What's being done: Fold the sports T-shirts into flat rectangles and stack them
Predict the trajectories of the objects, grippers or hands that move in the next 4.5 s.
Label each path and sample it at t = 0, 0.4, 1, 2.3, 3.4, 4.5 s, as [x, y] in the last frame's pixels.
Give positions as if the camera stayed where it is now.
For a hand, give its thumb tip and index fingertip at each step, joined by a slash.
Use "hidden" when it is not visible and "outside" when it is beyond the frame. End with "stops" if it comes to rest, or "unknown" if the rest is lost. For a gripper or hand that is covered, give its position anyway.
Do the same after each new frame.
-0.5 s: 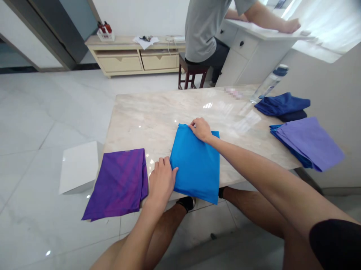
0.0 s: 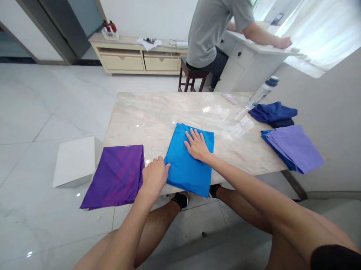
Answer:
bright blue folded T-shirt: [190, 159] [188, 159] [187, 161] [223, 179] [159, 222] [113, 178]
left hand: [167, 165]/[161, 164] [151, 159]/[146, 163] [170, 160]/[166, 160] [215, 208]/[183, 173] outside [119, 205]/[128, 203]
right hand: [184, 143]/[185, 133] [169, 155]/[171, 143] [213, 150]/[209, 149] [288, 153]/[264, 149] [164, 168]/[170, 162] [192, 137]/[189, 137]

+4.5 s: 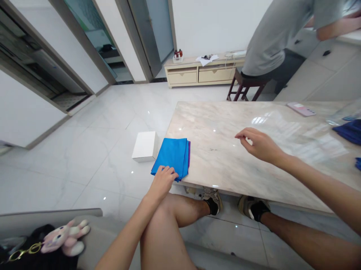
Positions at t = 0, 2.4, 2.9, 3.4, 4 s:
left hand: [172, 176]/[176, 178] outside outside outside outside

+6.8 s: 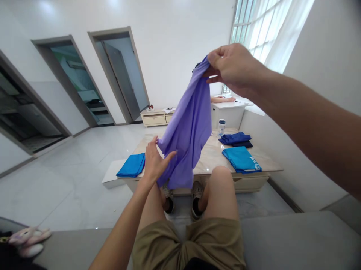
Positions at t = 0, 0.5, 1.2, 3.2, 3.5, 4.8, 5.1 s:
lavender printed T-shirt: [189, 129] [199, 153] [178, 142] [187, 180] [191, 189] [178, 133] [178, 158]
left hand: [173, 149]/[157, 135] [191, 149]/[188, 147] [171, 121]/[163, 119] [137, 159]/[130, 159] unknown
right hand: [204, 54]/[203, 62] [204, 62]/[205, 73] [200, 122]/[206, 110] unknown

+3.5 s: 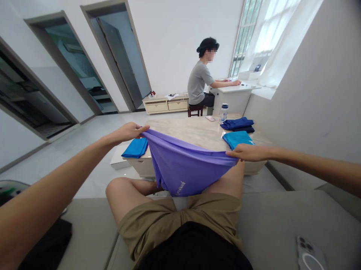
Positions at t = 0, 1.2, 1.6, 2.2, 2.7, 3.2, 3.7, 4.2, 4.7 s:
lavender printed T-shirt: [186, 164] [175, 112] [177, 139] [168, 90] [178, 130] [180, 141] stops
right hand: [222, 156]/[238, 165] [272, 31]/[265, 47] [221, 93]/[225, 94] unknown

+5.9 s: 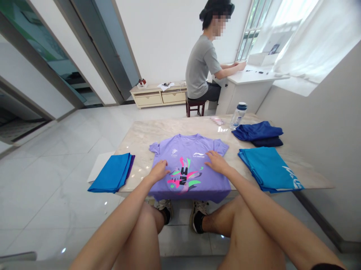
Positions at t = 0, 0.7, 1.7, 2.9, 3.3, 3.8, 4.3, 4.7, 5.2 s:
lavender printed T-shirt: [188, 168] [194, 174] [194, 174] [194, 174] [195, 172] [193, 172] [191, 173] [191, 174] [189, 176]
left hand: [169, 172]/[167, 167] [153, 158]/[149, 159] [152, 159]/[148, 163] [167, 157]/[169, 152] [171, 178]/[173, 174] [172, 155]/[171, 156] [166, 180]/[167, 177] [159, 184]/[159, 179] [156, 188]/[157, 186]
right hand: [206, 163]/[205, 155] [208, 165]/[210, 166] [208, 163]/[211, 165] [208, 163]/[211, 166] [208, 162]/[211, 165] [204, 163]/[208, 167] [200, 160]/[202, 161] [171, 162]/[173, 157] [176, 157]/[176, 157]

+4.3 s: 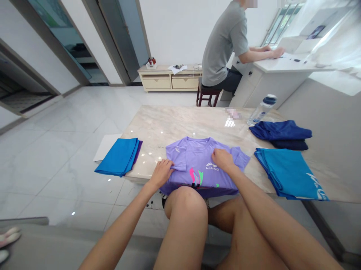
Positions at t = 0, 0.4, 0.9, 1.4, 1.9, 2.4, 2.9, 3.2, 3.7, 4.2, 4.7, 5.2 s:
lavender printed T-shirt: [200, 167] [200, 167] [197, 169] [196, 168] [200, 167] [195, 165] [196, 167] [193, 165] [190, 161] [191, 164] stops
left hand: [173, 170]/[174, 167] [165, 173]/[166, 168] [162, 177]/[164, 175] [168, 178]/[165, 175] [188, 164]/[191, 156] [179, 159]/[180, 153] [177, 163]/[182, 155] [174, 161]/[179, 151] [173, 149]/[176, 140] [176, 158]/[179, 150] stops
right hand: [211, 154]/[212, 155] [179, 152]/[181, 147] [186, 148]/[185, 147] [197, 153]/[196, 151] [237, 159]/[246, 164] [240, 162]/[241, 165] [253, 173]/[258, 174] [243, 161]/[242, 161] [239, 142]/[241, 143] [246, 158]/[249, 154] [231, 170]/[231, 173] [240, 161]/[251, 167]

